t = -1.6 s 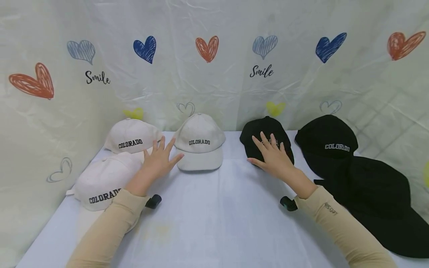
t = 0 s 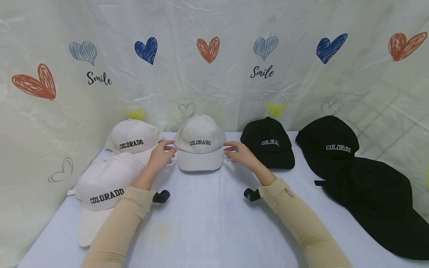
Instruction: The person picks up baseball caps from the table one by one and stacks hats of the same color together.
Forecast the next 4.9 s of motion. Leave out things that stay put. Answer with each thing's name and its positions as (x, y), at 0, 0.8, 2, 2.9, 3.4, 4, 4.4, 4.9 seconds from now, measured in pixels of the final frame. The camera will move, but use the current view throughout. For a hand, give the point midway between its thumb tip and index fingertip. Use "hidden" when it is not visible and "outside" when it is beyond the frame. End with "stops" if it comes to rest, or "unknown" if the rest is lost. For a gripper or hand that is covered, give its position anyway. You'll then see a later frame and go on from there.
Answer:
left hand: (180, 145) (180, 150) (185, 155) (182, 154) (181, 152) (182, 152) (181, 154) (181, 157)

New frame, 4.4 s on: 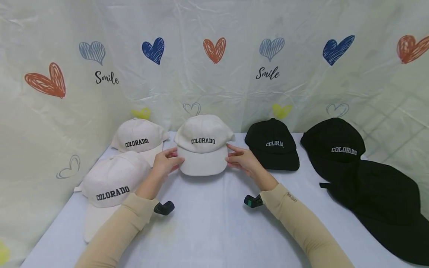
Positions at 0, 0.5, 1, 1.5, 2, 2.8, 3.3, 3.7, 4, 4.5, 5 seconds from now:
off-white COLORADO baseball cap: (203, 144) (204, 147) (203, 152) (205, 155) (207, 160) (206, 168) (207, 173) (207, 177) (206, 180) stops
left hand: (186, 154) (186, 156) (185, 160) (185, 162) (186, 165) (184, 173) (185, 178) (185, 182) (185, 186) stops
right hand: (232, 152) (235, 154) (235, 158) (238, 162) (240, 168) (239, 176) (240, 182) (240, 184) (240, 186) stops

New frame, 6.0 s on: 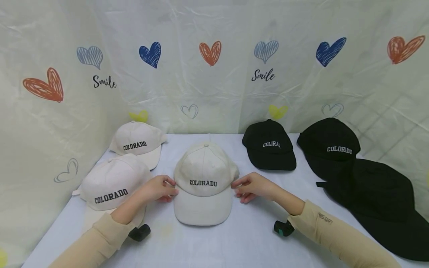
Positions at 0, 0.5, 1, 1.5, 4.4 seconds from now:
left hand: (181, 191) (180, 191) (176, 192) (155, 192) (93, 209)
right hand: (239, 191) (240, 191) (232, 189) (215, 188) (151, 193)

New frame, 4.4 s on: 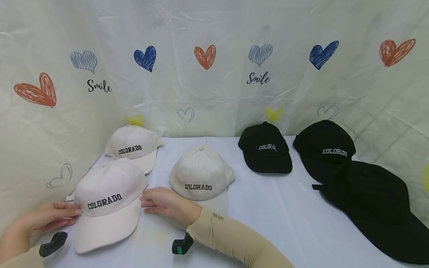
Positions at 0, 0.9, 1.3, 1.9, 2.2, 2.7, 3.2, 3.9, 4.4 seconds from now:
pinkish-white COLORADO baseball cap: (108, 204) (108, 206) (103, 205) (94, 202) (93, 200) (95, 197) (98, 189) (112, 179) (133, 168)
left hand: (86, 214) (87, 212) (84, 210) (82, 204) (81, 202) (81, 198) unknown
right hand: (146, 198) (144, 197) (144, 195) (142, 189) (143, 188) (146, 184) (152, 178) (170, 172) (183, 168)

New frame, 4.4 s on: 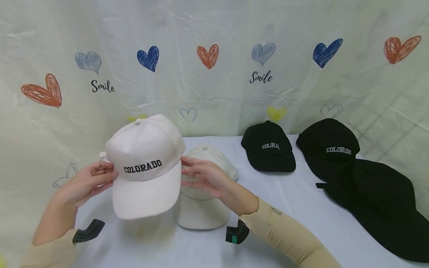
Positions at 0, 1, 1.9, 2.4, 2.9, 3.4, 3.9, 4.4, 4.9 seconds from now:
pinkish-white COLORADO baseball cap: (145, 166) (170, 154) (192, 140) (198, 138) (202, 138) (205, 142) (207, 147) (206, 152) (205, 156)
left hand: (122, 172) (145, 160) (168, 145) (177, 146) (180, 148) (184, 153) (186, 157) (183, 162) (182, 165)
right hand: (187, 167) (210, 155) (229, 146) (234, 146) (236, 150) (240, 155) (242, 159) (240, 165) (239, 169)

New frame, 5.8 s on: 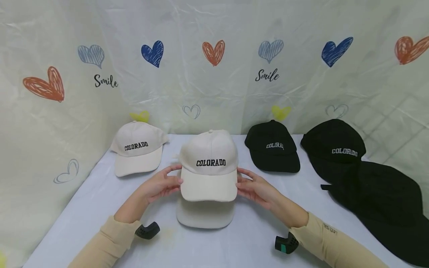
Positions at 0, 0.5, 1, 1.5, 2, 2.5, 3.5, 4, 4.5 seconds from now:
pinkish-white COLORADO baseball cap: (209, 165) (209, 171) (210, 172) (209, 176) (208, 179) (207, 181) stops
left hand: (187, 174) (187, 179) (188, 181) (188, 185) (187, 188) stops
right hand: (243, 177) (242, 182) (240, 184) (241, 190) (240, 193) (239, 194) (239, 196) (239, 198) (239, 202)

